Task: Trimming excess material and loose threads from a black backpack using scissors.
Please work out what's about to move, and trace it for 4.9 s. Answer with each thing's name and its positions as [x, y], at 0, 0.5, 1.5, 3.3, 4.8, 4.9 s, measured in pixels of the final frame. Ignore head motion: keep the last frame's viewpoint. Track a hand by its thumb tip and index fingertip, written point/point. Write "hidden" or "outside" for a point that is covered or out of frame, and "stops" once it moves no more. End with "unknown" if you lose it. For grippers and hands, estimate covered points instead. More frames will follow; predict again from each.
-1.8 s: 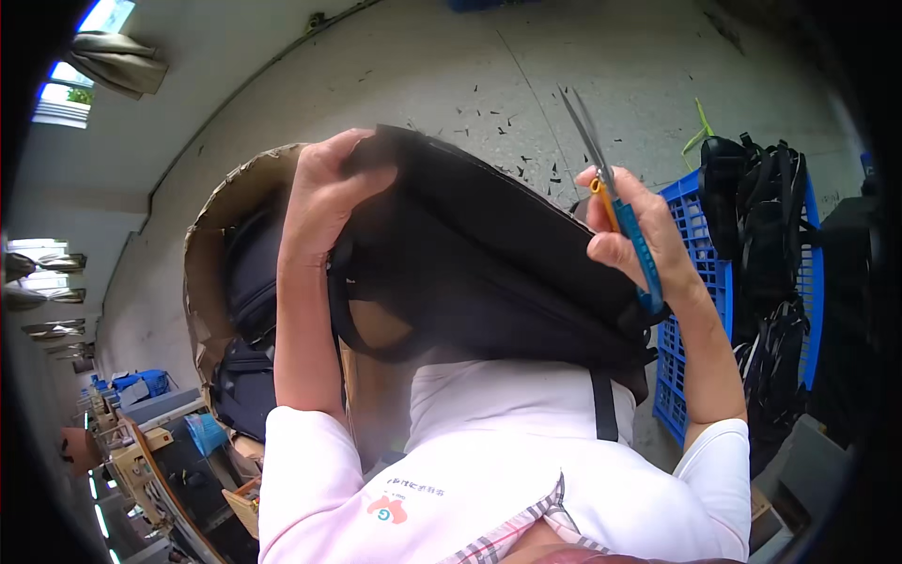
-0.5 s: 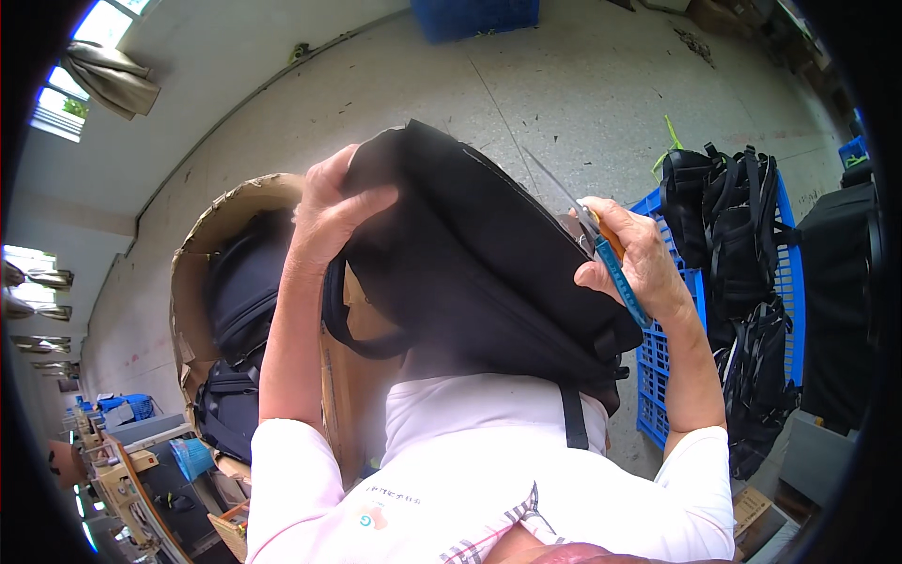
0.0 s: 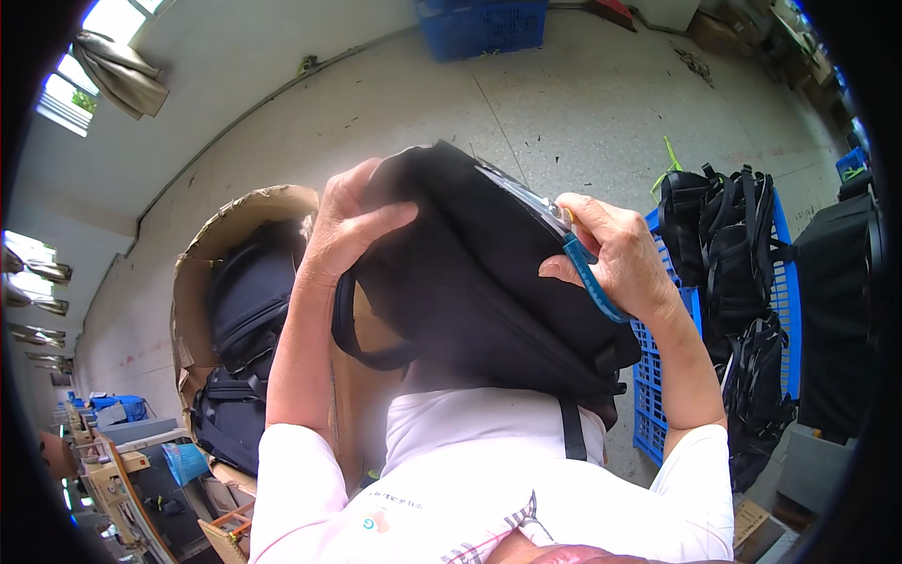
scissors with blue and yellow handles: [567, 230] [584, 201] [569, 196] [623, 141] [695, 251] [695, 254]
black backpack: [479, 289] [479, 282] [473, 284] [514, 272] [549, 292] [546, 294]
left hand: [413, 208]/[415, 178] [433, 205]/[428, 180] [445, 202]/[437, 180] [512, 184]/[507, 137] [541, 249]/[544, 227] [541, 251]/[546, 228]
right hand: [535, 275]/[566, 220] [557, 265]/[581, 179] [542, 249]/[575, 181] [576, 198]/[579, 141] [674, 299]/[696, 232] [676, 305]/[697, 240]

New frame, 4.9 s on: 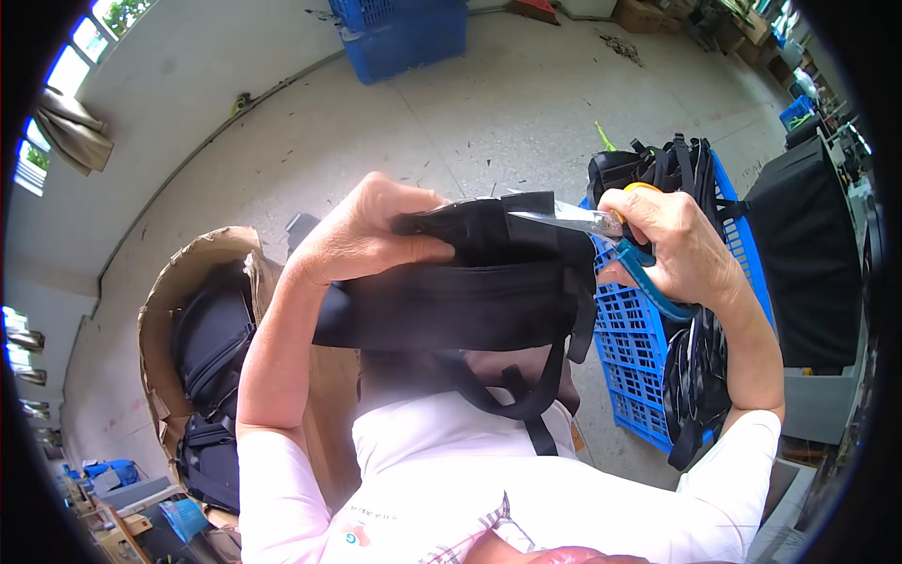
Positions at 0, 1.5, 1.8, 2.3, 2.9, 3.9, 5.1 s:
scissors with blue and yellow handles: [609, 226] [624, 244] [615, 245] [620, 249] [572, 221] [596, 231] [591, 224]
black backpack: [458, 292] [461, 311] [466, 315] [462, 319] [467, 322] [444, 307] [435, 307]
left hand: [446, 252]/[448, 230] [465, 277]/[472, 252] [478, 287]/[482, 260] [478, 291]/[487, 263] [485, 280]/[482, 233] [297, 267]/[289, 246] [285, 274]/[271, 252]
right hand: [597, 279]/[610, 212] [611, 305]/[626, 231] [604, 298]/[611, 227] [614, 301]/[622, 240] [561, 271]/[552, 216] [605, 312]/[596, 207] [593, 282]/[593, 203]

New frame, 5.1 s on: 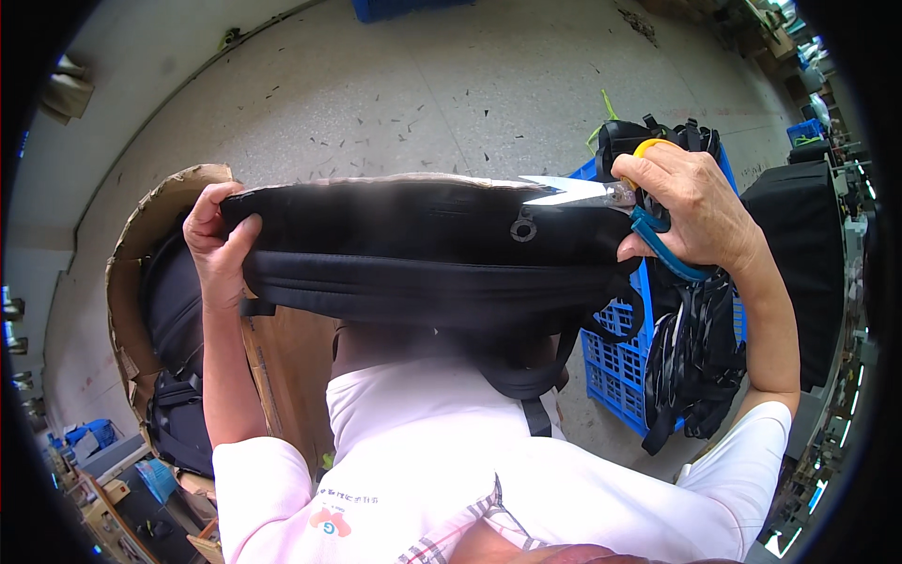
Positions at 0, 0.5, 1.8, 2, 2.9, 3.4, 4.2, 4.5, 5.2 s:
scissors with blue and yellow handles: [620, 196] [611, 206] [568, 189] [569, 193] [535, 174] [508, 168] [481, 168] [480, 169] [457, 170]
black backpack: [430, 265] [427, 266] [407, 270] [404, 269] [395, 267] [386, 266] [374, 271] stops
left hand: [258, 219]/[243, 193] [260, 221]/[246, 196] [261, 234]/[247, 208] [261, 234]/[247, 209] [262, 241]/[246, 217] [264, 244]/[247, 221] [258, 252]/[257, 220] stops
right hand: [614, 259]/[625, 174] [606, 258]/[617, 194] [564, 244]/[575, 175] [564, 244]/[574, 182] [533, 228]/[541, 159] [512, 225]/[507, 148] [483, 221]/[488, 151] [485, 215]/[483, 154] [463, 217]/[458, 153]

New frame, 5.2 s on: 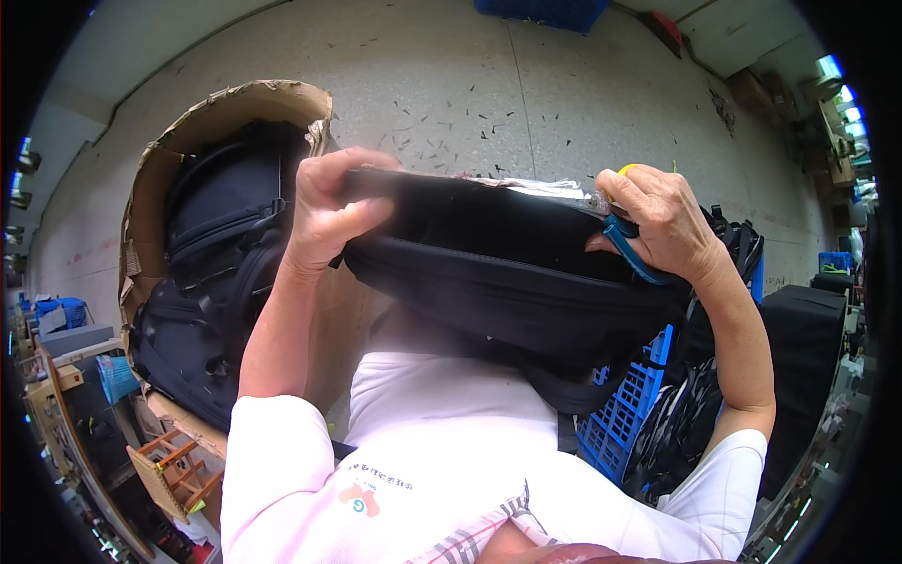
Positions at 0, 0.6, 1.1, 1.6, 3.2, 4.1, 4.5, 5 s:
scissors with blue and yellow handles: [599, 206] [582, 199] [563, 198] [581, 180] [693, 143] [728, 323] [718, 297] [725, 283]
black backpack: [505, 275] [503, 276] [494, 281] [494, 281] [152, 374] hidden hidden hidden
black backpack: [759, 256] [759, 256] [759, 256] [759, 256] [759, 256] [759, 256] [773, 252] [724, 262]
left hand: [385, 207]/[395, 174] [385, 211]/[396, 178] [383, 222]/[395, 188] [393, 221]/[404, 188] [156, 447]/[148, 432] [579, 313]/[587, 296] [581, 298]/[587, 281] [631, 231]/[620, 229]
right hand: [589, 248]/[606, 192] [577, 243]/[587, 184] [558, 247]/[564, 181] [561, 247]/[565, 176] [665, 155]/[671, 123] [718, 328]/[730, 325] [719, 307]/[724, 302] [717, 300]/[738, 285]

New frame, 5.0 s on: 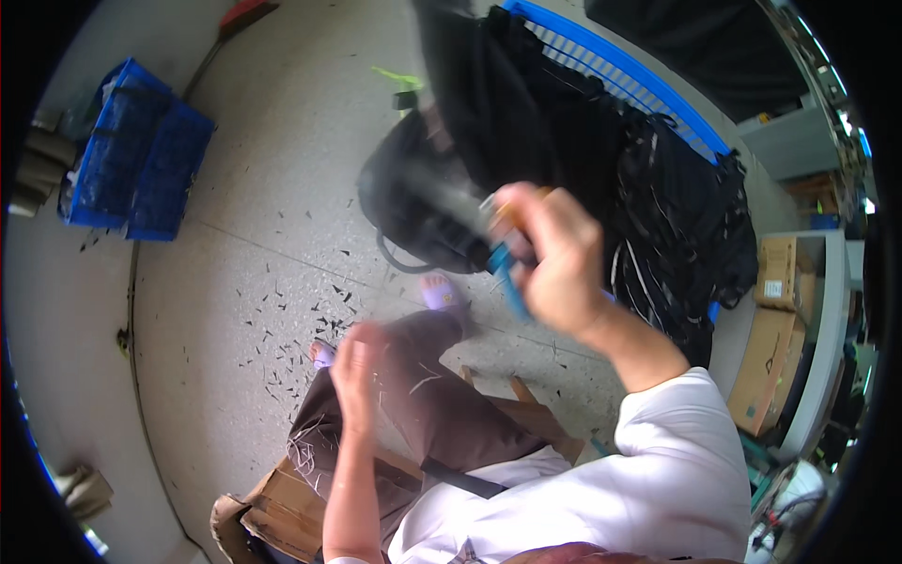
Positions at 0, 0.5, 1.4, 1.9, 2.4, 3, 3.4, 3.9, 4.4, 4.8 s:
scissors with blue and yellow handles: [489, 226] [298, 547] [372, 445] [529, 482] [548, 485] [543, 486] [539, 505] [545, 507] [533, 525] [520, 517]
black backpack: [493, 113] [282, 326] [339, 500] [362, 450] [354, 444] [357, 458] [358, 460] [361, 466] [366, 468] [368, 469]
left hand: [363, 343]/[369, 323] [238, 433]/[217, 378] [239, 550]/[215, 507] [213, 512]/[194, 494] [208, 509]/[189, 491] [211, 518]/[190, 502] [211, 519]/[190, 500] [215, 524]/[192, 505] [220, 536]/[196, 520] [223, 539]/[201, 525]
right hand: [515, 245]/[504, 206] [314, 541]/[303, 528] [381, 480]/[355, 445] [525, 532]/[506, 448] [560, 544]/[536, 464] [560, 548]/[532, 465] [562, 557]/[530, 489] [559, 552]/[540, 496] outside/[527, 509] [544, 562]/[522, 505]

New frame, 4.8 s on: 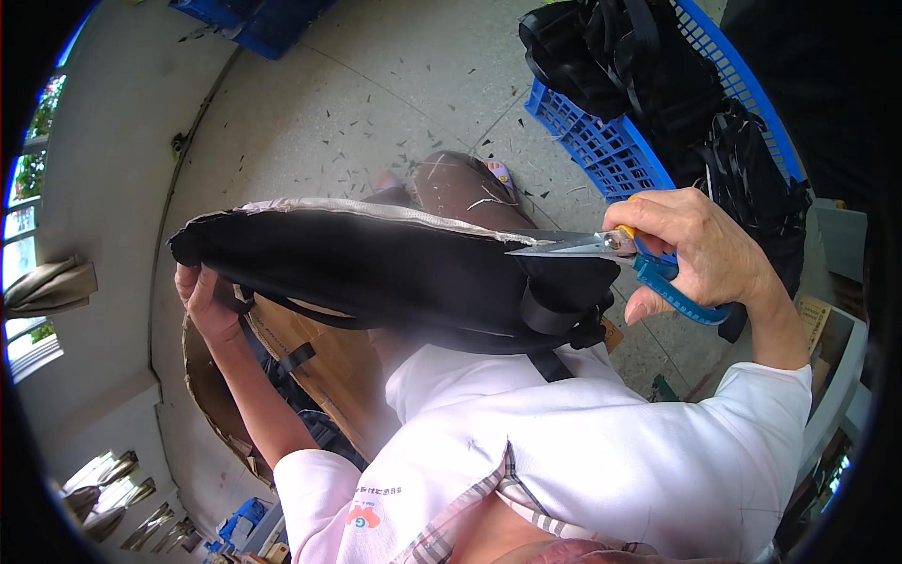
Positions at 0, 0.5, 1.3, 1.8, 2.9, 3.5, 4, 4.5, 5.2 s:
scissors with blue and yellow handles: [617, 245] [606, 245] [588, 227] [572, 198] [513, 162] [479, 158] [443, 153] [407, 141] [397, 141]
black backpack: [402, 275] [393, 278] [378, 260] [372, 251] [354, 248] [347, 249] [334, 253] [324, 258] [323, 265]
left hand: [209, 266]/[195, 237] [214, 274]/[200, 247] [219, 270]/[206, 244] [214, 264]/[208, 236] [222, 256]/[214, 230] [223, 262]/[214, 236] [223, 262]/[219, 235] [223, 267]/[222, 238] [230, 263]/[232, 236]
right hand: [623, 340]/[618, 238] [613, 336]/[615, 247] [586, 310]/[602, 230] [560, 277]/[577, 182] [523, 268]/[523, 142] [485, 247]/[497, 150] [456, 228]/[459, 143] [421, 204]/[400, 119] [418, 188]/[388, 125]

